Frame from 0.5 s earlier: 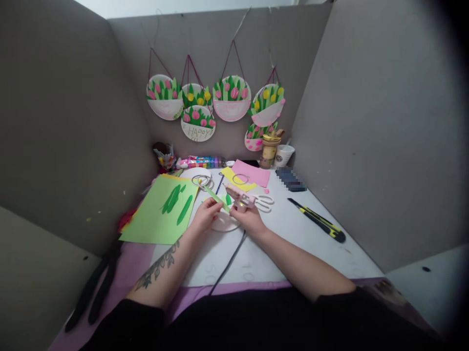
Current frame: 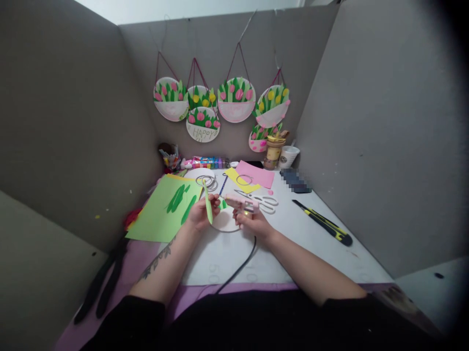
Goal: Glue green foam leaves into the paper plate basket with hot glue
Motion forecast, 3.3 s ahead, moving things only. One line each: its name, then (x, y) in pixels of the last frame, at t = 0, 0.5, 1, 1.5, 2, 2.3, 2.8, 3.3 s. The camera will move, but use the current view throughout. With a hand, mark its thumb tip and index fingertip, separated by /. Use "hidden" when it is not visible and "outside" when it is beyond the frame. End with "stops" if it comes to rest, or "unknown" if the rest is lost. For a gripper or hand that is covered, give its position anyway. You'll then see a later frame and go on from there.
pink hot glue gun: (243, 205) (233, 214) (233, 215) (233, 216) (232, 217) stops
right hand: (235, 216)/(232, 211) (229, 227)/(222, 216) (229, 228)/(221, 217) (228, 229)/(222, 217) (228, 229)/(220, 216) (228, 230)/(219, 217) stops

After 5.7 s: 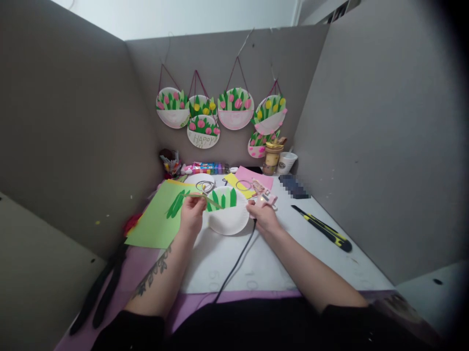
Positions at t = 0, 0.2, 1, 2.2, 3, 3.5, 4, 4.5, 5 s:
white paper plate basket with green leaves: hidden (226, 204) (222, 207) (222, 205) (221, 205) (231, 205) (234, 207) (231, 200) (232, 196)
pink hot glue gun: hidden (263, 196) (255, 208) (254, 205) (252, 204) (267, 192) (264, 187) (264, 189) (265, 196)
light green foam leaf: (202, 197) (202, 204) (211, 216) (222, 201) (222, 201) hidden hidden hidden hidden
left hand: (206, 198)/(200, 198) (211, 203)/(207, 204) (217, 213)/(218, 212) (226, 209)/(226, 213) (226, 207)/(225, 211) (210, 200)/(198, 194) (223, 225)/(226, 211) (222, 219)/(223, 206) (227, 214)/(224, 201)

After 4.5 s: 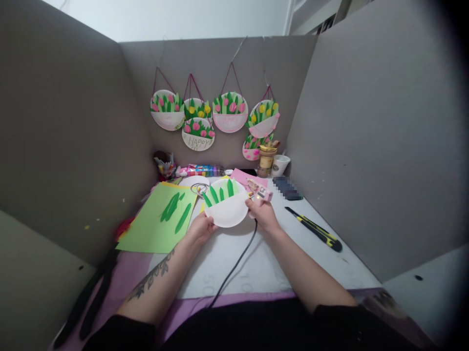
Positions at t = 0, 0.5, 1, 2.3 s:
white paper plate basket with green leaves: (226, 203) (227, 199) (228, 198) (216, 206)
pink hot glue gun: (259, 191) (259, 198) (261, 196) (267, 200)
left hand: (217, 222)/(218, 209) (222, 217)/(219, 204) (224, 216)/(220, 207) (203, 204)/(203, 201)

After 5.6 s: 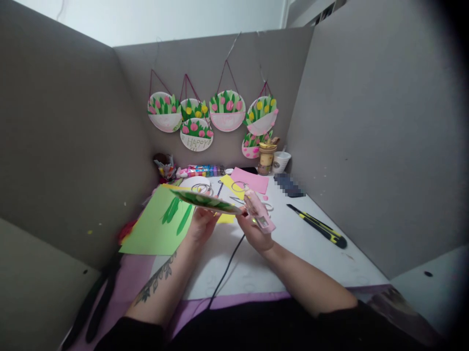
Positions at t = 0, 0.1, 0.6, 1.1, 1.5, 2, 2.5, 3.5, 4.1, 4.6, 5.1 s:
white paper plate basket with green leaves: (210, 202) (210, 205) (213, 207) (220, 197) (224, 208) (222, 218) stops
pink hot glue gun: (258, 211) (261, 211) (264, 206) (258, 191) (259, 195) (254, 199) (250, 197) (227, 224) stops
dark green foam leaf: (185, 218) (185, 218) (185, 218) (185, 218) (185, 218) (180, 221) (178, 205) (196, 217) stops
left hand: (214, 211)/(211, 196) (207, 210)/(201, 192) (209, 215)/(191, 189) (217, 214)/(211, 198) (181, 199)/(174, 195) (187, 212)/(182, 216) (185, 201)/(180, 205) (204, 208)/(200, 208) stops
right hand: (239, 215)/(239, 207) (241, 214)/(242, 208) (245, 211)/(249, 203) (245, 203)/(249, 202) (247, 207)/(249, 205) (243, 209)/(245, 207) (240, 206)/(242, 206) (221, 235)/(226, 233) stops

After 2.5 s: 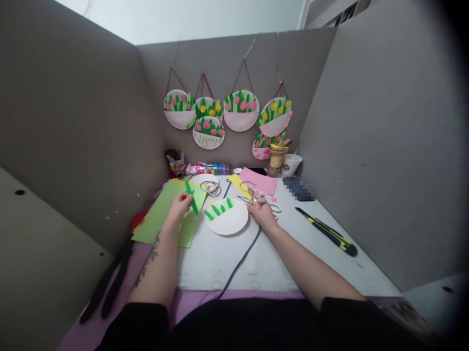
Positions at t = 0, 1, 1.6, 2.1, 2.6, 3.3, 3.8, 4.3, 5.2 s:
pink hot glue gun: (258, 197) (235, 220) (235, 221) (234, 222) (234, 224) (234, 225) (232, 225) (249, 208) (261, 203)
dark green foam leaf: (191, 198) (210, 210) (210, 209) (209, 208) (208, 207) (205, 203) (203, 202) (201, 203) (219, 208)
left hand: (194, 196)/(189, 199) (213, 204)/(210, 203) (214, 204)/(209, 204) (213, 203)/(208, 204) (212, 202)/(207, 202) (208, 199)/(204, 199) (207, 198)/(204, 198) (203, 197)/(200, 197) (220, 205)/(213, 205)
right hand: (247, 205)/(250, 205) (229, 231)/(233, 229) (229, 231)/(236, 230) (229, 232)/(236, 232) (229, 233)/(234, 232) (230, 235)/(231, 233) (229, 235)/(231, 234) (240, 214)/(242, 214) (252, 210)/(255, 207)

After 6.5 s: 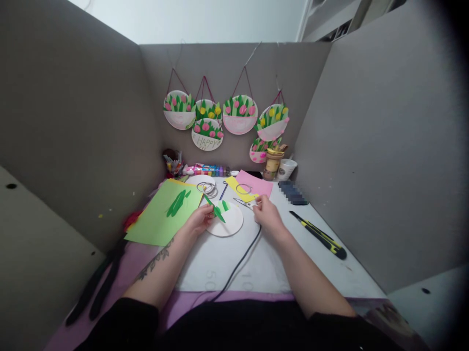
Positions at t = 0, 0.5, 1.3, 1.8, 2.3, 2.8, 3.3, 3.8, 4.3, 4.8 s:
white paper plate basket with green leaves: (224, 218) (222, 218) (222, 198) (218, 203) (218, 206) stops
dark green foam leaf: (215, 210) (215, 212) (196, 207) (215, 224) (218, 224) (223, 220) (221, 204) (221, 201) stops
left hand: (216, 207)/(211, 208) (215, 209)/(210, 208) (205, 206)/(202, 205) (215, 221)/(217, 222) (217, 221)/(220, 221) (221, 217)/(225, 216) (223, 208)/(223, 212) (222, 206)/(222, 207) stops
right hand: (255, 208)/(256, 202) (239, 212)/(242, 204) (243, 208)/(244, 209) (243, 210)/(241, 211) (242, 211)/(240, 213) (240, 212)/(238, 214) (234, 213)/(235, 215) stops

